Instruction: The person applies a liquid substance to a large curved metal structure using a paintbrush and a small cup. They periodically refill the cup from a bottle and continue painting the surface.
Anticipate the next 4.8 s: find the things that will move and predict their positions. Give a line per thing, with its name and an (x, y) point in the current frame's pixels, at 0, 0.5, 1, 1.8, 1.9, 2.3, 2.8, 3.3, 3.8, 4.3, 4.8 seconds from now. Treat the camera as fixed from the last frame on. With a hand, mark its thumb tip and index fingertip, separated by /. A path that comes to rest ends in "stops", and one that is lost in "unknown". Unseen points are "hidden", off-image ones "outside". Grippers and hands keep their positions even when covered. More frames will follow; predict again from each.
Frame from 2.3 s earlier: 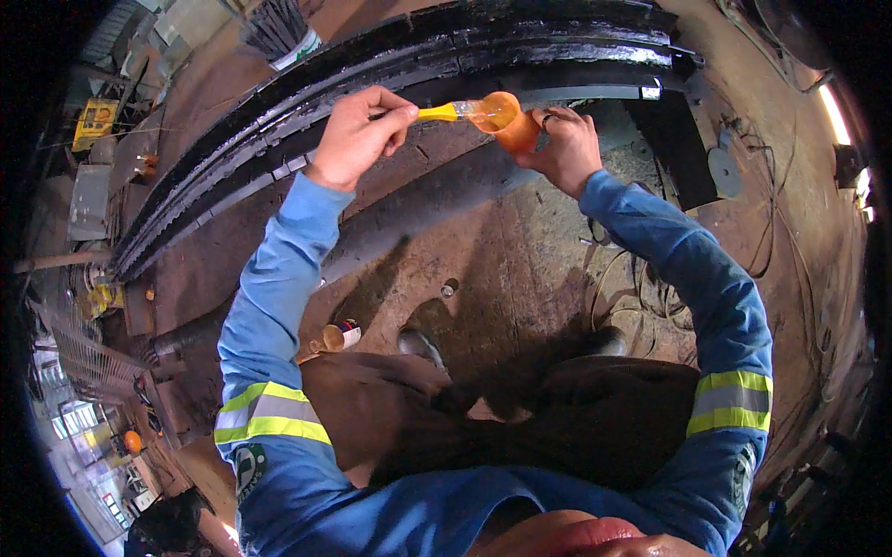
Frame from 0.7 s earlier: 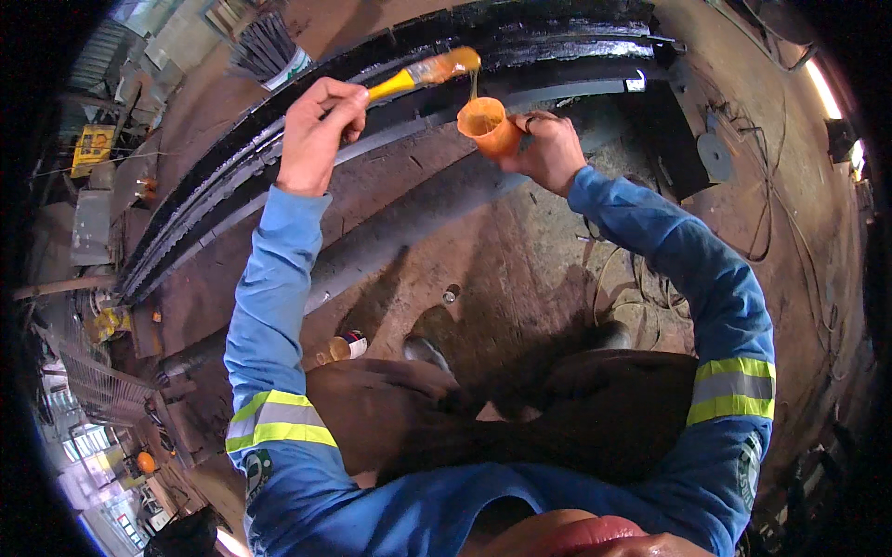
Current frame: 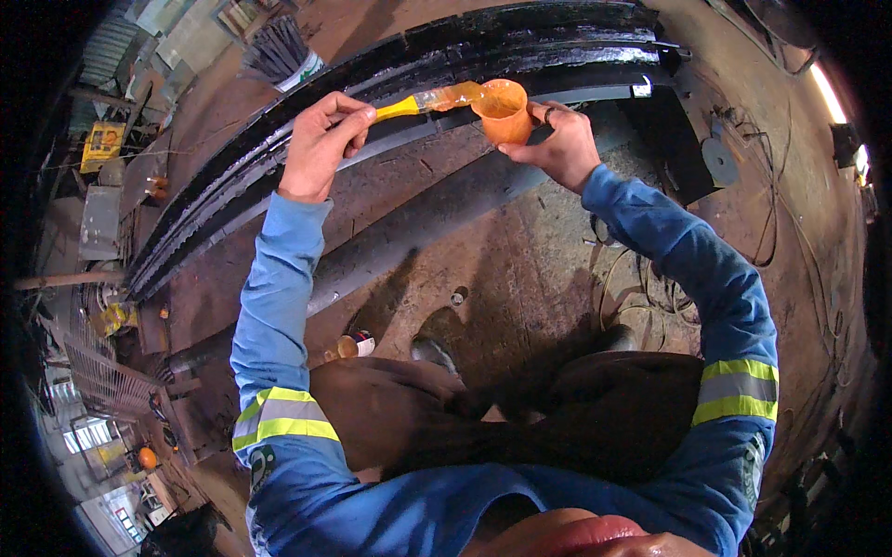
yellow-handled paintbrush: (413, 104) (249, 65) (278, 189) (335, 151) (305, 159) (305, 164) (294, 185) (329, 156) (295, 176) (325, 155) (354, 128)
small orange cup: (505, 114) (507, 106) (545, 83) (563, 75) (565, 73) (562, 67) (552, 59) (586, 60) (549, 62) (547, 63) (596, 61)
left hand: (367, 111)/(367, 116) (232, 119)/(241, 99) (298, 216)/(287, 205) (337, 168)/(332, 165) (308, 178)/(304, 176) (315, 177)/(312, 179) (307, 185)/(305, 187) (334, 167)/(331, 167) (306, 187)/(301, 190) (333, 166)/(329, 169) (358, 142)/(352, 143)
right hand: (504, 151)/(522, 108) (505, 143)/(517, 106) (539, 119)/(549, 100) (556, 107)/(564, 86) (557, 107)/(565, 84) (552, 99)/(563, 75) (548, 91)/(557, 69) (579, 90)/(589, 72) (543, 93)/(553, 73) (539, 96)/(548, 72) (588, 91)/(595, 73)

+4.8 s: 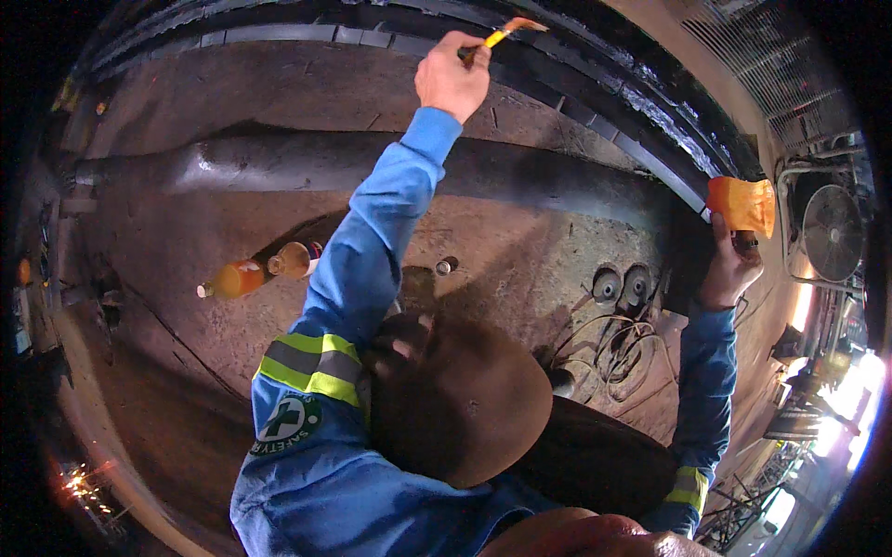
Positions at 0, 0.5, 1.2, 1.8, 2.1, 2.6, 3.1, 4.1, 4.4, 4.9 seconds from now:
yellow-handled paintbrush: (496, 36) (573, 85) (429, 20) (582, 69) (590, 91) (567, 65) (438, 36) (488, 43) (477, 31) (483, 27)
small orange cup: (742, 205) (751, 231) (756, 236) (763, 240) (766, 245) (762, 248) (751, 234) (753, 234) (751, 225) (749, 220)
left hand: (488, 52)/(478, 47) (562, 100)/(553, 98) (420, 31)/(410, 21) (564, 75)/(558, 62) (572, 96)/(562, 86) (554, 79)/(538, 72) (437, 51)/(424, 51) (473, 58)/(462, 55) (471, 55)/(456, 49) (475, 43)/(457, 37)
right hand: (719, 215)/(729, 206) (728, 240)/(741, 231) (733, 244)/(745, 235) (739, 247)/(752, 239) (742, 251)/(752, 244) (740, 254)/(752, 246) (726, 244)/(740, 236) (731, 242)/(744, 235) (726, 234)/(742, 225) (723, 225)/(735, 222)

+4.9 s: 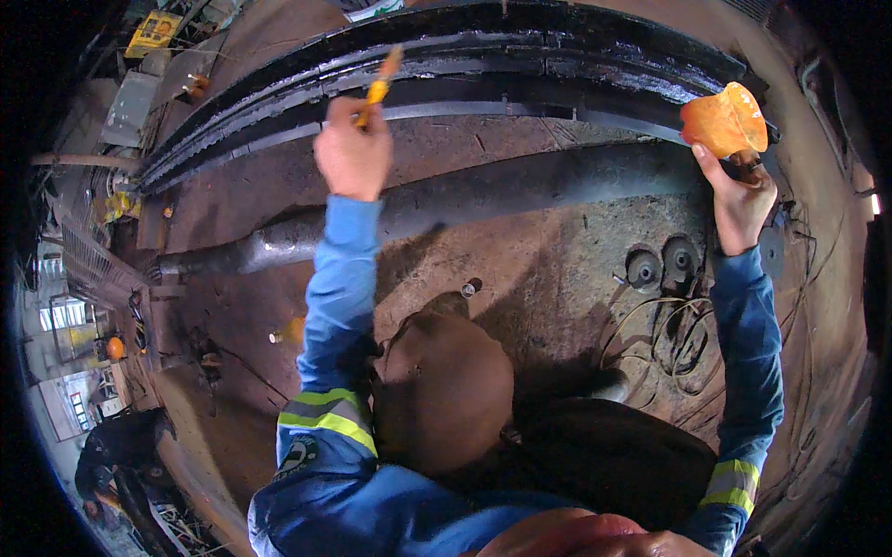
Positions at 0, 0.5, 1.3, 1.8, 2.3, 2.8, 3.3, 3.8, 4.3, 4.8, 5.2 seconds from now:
yellow-handled paintbrush: (378, 89) (469, 73) (294, 129) (317, 116) (404, 113) (487, 87) (267, 145) (223, 163) (205, 146) (211, 148) (216, 150)
small orange cup: (725, 123) (719, 125) (654, 55) (605, 51) (520, 133) (490, 139) (372, 141) (283, 142) (318, 149) (316, 142) (285, 126)
left hand: (379, 105)/(364, 108) (453, 91)/(441, 91) (306, 132)/(305, 137) (321, 128)/(319, 132) (331, 137)/(344, 107) (455, 89)/(458, 77) (244, 153)/(250, 145) (215, 175)/(218, 167) (191, 168)/(202, 162) (116, 172)/(124, 170) (198, 173)/(207, 169)
right hand: (696, 145)/(712, 134) (694, 149)/(710, 131) (635, 89)/(656, 81) (591, 87)/(609, 76) (514, 161)/(520, 121) (515, 166)/(519, 125) (390, 166)/(393, 127) (297, 166)/(290, 127) (327, 176)/(337, 137) (318, 179)/(335, 137) (286, 167)/(309, 119)

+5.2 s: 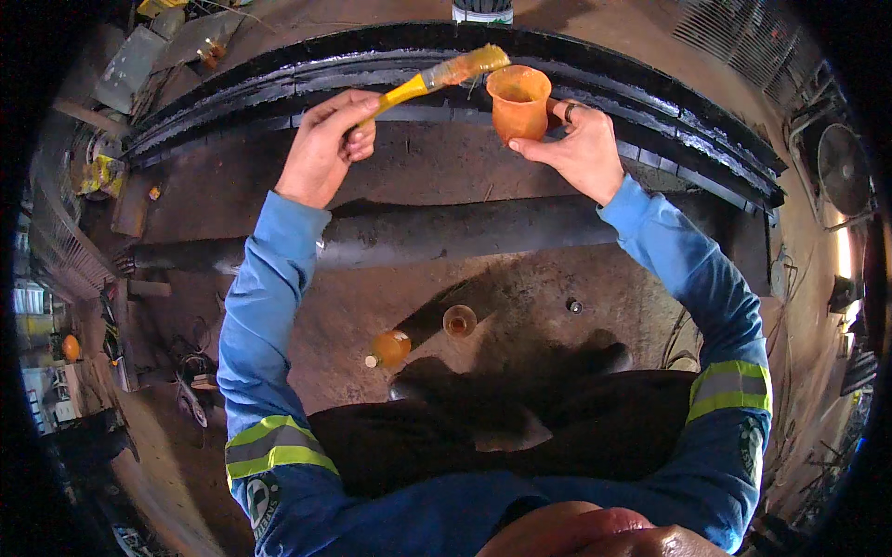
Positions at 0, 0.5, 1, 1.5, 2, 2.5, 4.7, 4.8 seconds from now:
yellow-handled paintbrush: (418, 85) (414, 92) (394, 79) (286, 118) (347, 97) (296, 114) (407, 95) (419, 98)
small orange cup: (519, 103) (510, 99) (514, 88) (601, 76) (704, 119) (688, 136) (690, 124) (693, 128)
left hand: (368, 103)/(380, 105) (366, 108)/(378, 110) (346, 106)/(354, 99) (299, 145)/(295, 134) (357, 117)/(349, 107) (310, 127)/(303, 120) (394, 111)/(393, 100) (408, 114)/(409, 104)
right hand: (517, 148)/(542, 110) (510, 145)/(530, 108) (505, 127)/(519, 109) (597, 119)/(604, 92) (691, 170)/(699, 149) (678, 176)/(686, 156) (686, 166)/(696, 156) (689, 170)/(699, 158)

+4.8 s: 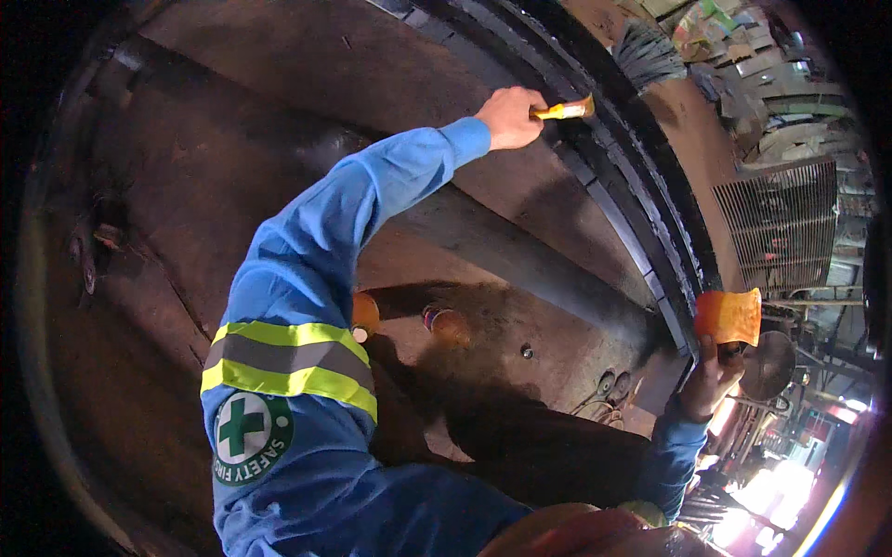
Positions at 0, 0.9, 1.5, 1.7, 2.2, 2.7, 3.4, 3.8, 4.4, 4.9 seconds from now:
yellow-handled paintbrush: (557, 111) (570, 120) (495, 47) (526, 73) (584, 119) (577, 132) (525, 44) (577, 111) (565, 109) (581, 128)
small orange cup: (728, 317) (730, 340) (734, 350) (732, 346) (733, 348) (737, 356) (734, 354) (724, 318) (657, 235) (618, 234)
left hand: (537, 116)/(541, 106) (551, 126)/(550, 112) (493, 66)/(481, 53) (520, 91)/(512, 79) (566, 125)/(566, 113) (564, 141)/(561, 128) (529, 55)/(519, 41) (556, 109)/(558, 96) (557, 122)/(553, 108) (550, 121)/(566, 108)
right hand: (709, 338)/(715, 333) (712, 360)/(720, 340) (710, 369)/(722, 350) (709, 366)/(721, 351) (715, 365)/(727, 351) (716, 374)/(721, 364) (711, 374)/(733, 359) (690, 339)/(715, 319) (636, 260)/(652, 241) (609, 259)/(636, 237)

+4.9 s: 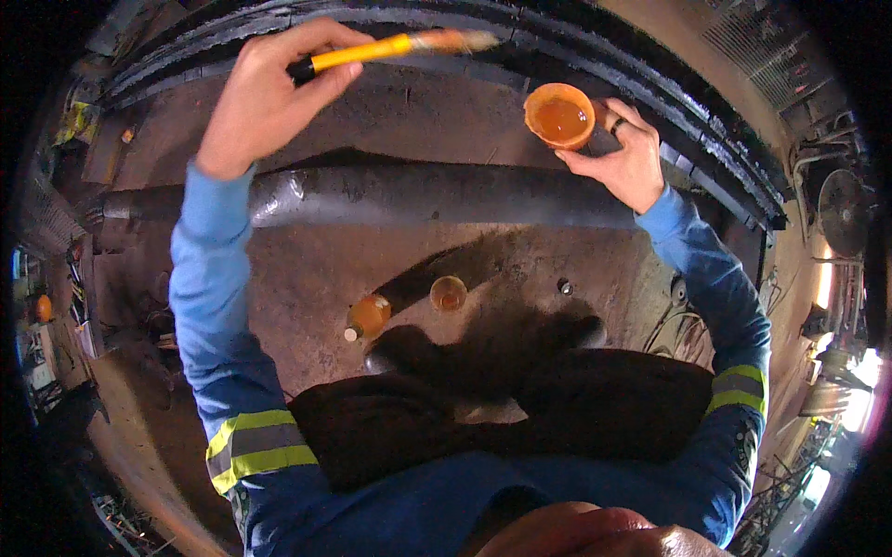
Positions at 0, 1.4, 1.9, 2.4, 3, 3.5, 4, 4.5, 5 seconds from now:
yellow-handled paintbrush: (390, 46) (446, 43) (429, 74) (265, 14) (443, 41) (405, 30) (474, 62) (467, 57) (442, 11)
small orange cup: (560, 117) (534, 115) (550, 96) (611, 88) (628, 93) (633, 95) (627, 94) stops
left hand: (349, 67)/(360, 43) (389, 58)/(408, 66) (376, 84)/(387, 88) (284, 45)/(290, 32) (453, 64)/(442, 57) (398, 51)/(389, 46) (471, 81)/(468, 79) (461, 76)/(459, 75) (424, 39)/(423, 19)
right hand: (568, 150)/(584, 109) (545, 149)/(564, 115) (546, 134)/(567, 113) (600, 117)/(611, 103) (617, 128)/(625, 107) (621, 128)/(627, 108) (614, 129)/(622, 110) stops

